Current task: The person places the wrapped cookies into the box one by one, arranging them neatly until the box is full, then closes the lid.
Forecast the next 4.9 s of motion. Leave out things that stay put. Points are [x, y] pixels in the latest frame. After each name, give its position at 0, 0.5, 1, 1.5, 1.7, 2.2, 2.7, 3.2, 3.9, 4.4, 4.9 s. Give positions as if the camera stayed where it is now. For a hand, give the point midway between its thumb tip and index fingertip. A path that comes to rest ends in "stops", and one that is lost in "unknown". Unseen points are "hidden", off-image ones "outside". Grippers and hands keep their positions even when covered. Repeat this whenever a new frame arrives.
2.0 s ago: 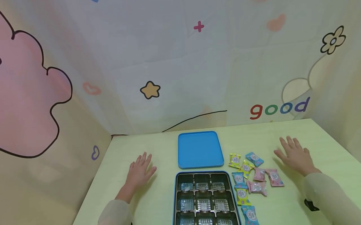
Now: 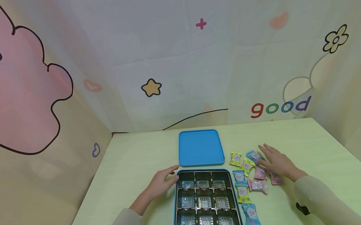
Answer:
blue wrapped cookie: [254, 156] [254, 156] [253, 156] [253, 156] [254, 156] [254, 156] [255, 156] [254, 153] [248, 153] [239, 154] [229, 157]
right hand: [255, 151] [252, 154] [251, 154] [252, 156] [252, 156] [253, 155] [254, 154] [253, 152] [247, 151] [239, 153] [229, 155]

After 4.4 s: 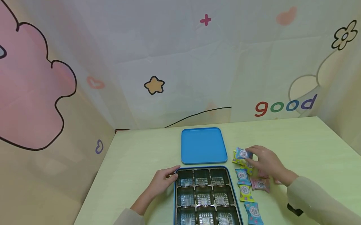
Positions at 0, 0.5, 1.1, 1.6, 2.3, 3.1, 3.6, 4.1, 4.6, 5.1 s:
blue wrapped cookie: [244, 154] [234, 157] [223, 163] [212, 171] [203, 176] [193, 177] [189, 178] [188, 180] stops
right hand: [243, 152] [233, 155] [224, 160] [213, 167] [205, 172] [195, 173] [192, 174] [191, 176] [190, 176] [192, 173]

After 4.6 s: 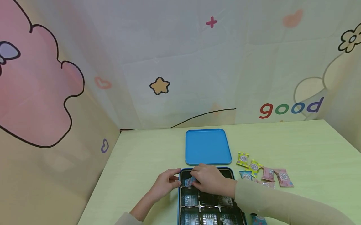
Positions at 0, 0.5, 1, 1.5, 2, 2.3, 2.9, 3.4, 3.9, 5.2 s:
right hand: [193, 176] [195, 173] [204, 165] [213, 161] [220, 161] [225, 162] [234, 166] [237, 170] [242, 172] [243, 174]

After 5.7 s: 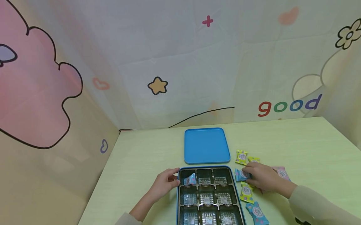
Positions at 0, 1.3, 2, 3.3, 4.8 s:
blue wrapped cookie: [242, 175] [241, 166] [236, 165] [220, 169] [207, 175]
right hand: [241, 172] [239, 165] [234, 164] [220, 167] [208, 172]

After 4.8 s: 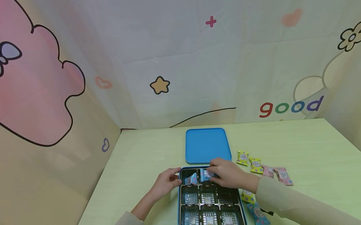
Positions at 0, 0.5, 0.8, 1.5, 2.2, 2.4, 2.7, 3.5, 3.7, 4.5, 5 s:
right hand: [208, 172] [207, 173] [206, 173] [206, 172] [217, 171] [222, 170] [227, 171] [237, 179] [237, 182] [239, 193] [245, 196]

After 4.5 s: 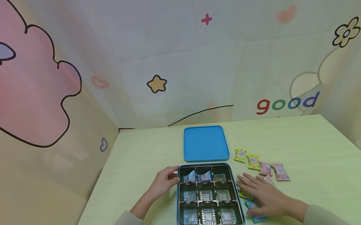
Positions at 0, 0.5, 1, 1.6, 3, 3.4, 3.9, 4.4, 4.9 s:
blue wrapped cookie: [256, 211] [256, 206] [258, 203] [255, 201] [251, 190] [248, 183] [244, 175] [237, 171] [232, 168]
right hand: [237, 190] [243, 193] [249, 193] [251, 196] [248, 185] [246, 178] [239, 170] [234, 167] [229, 165]

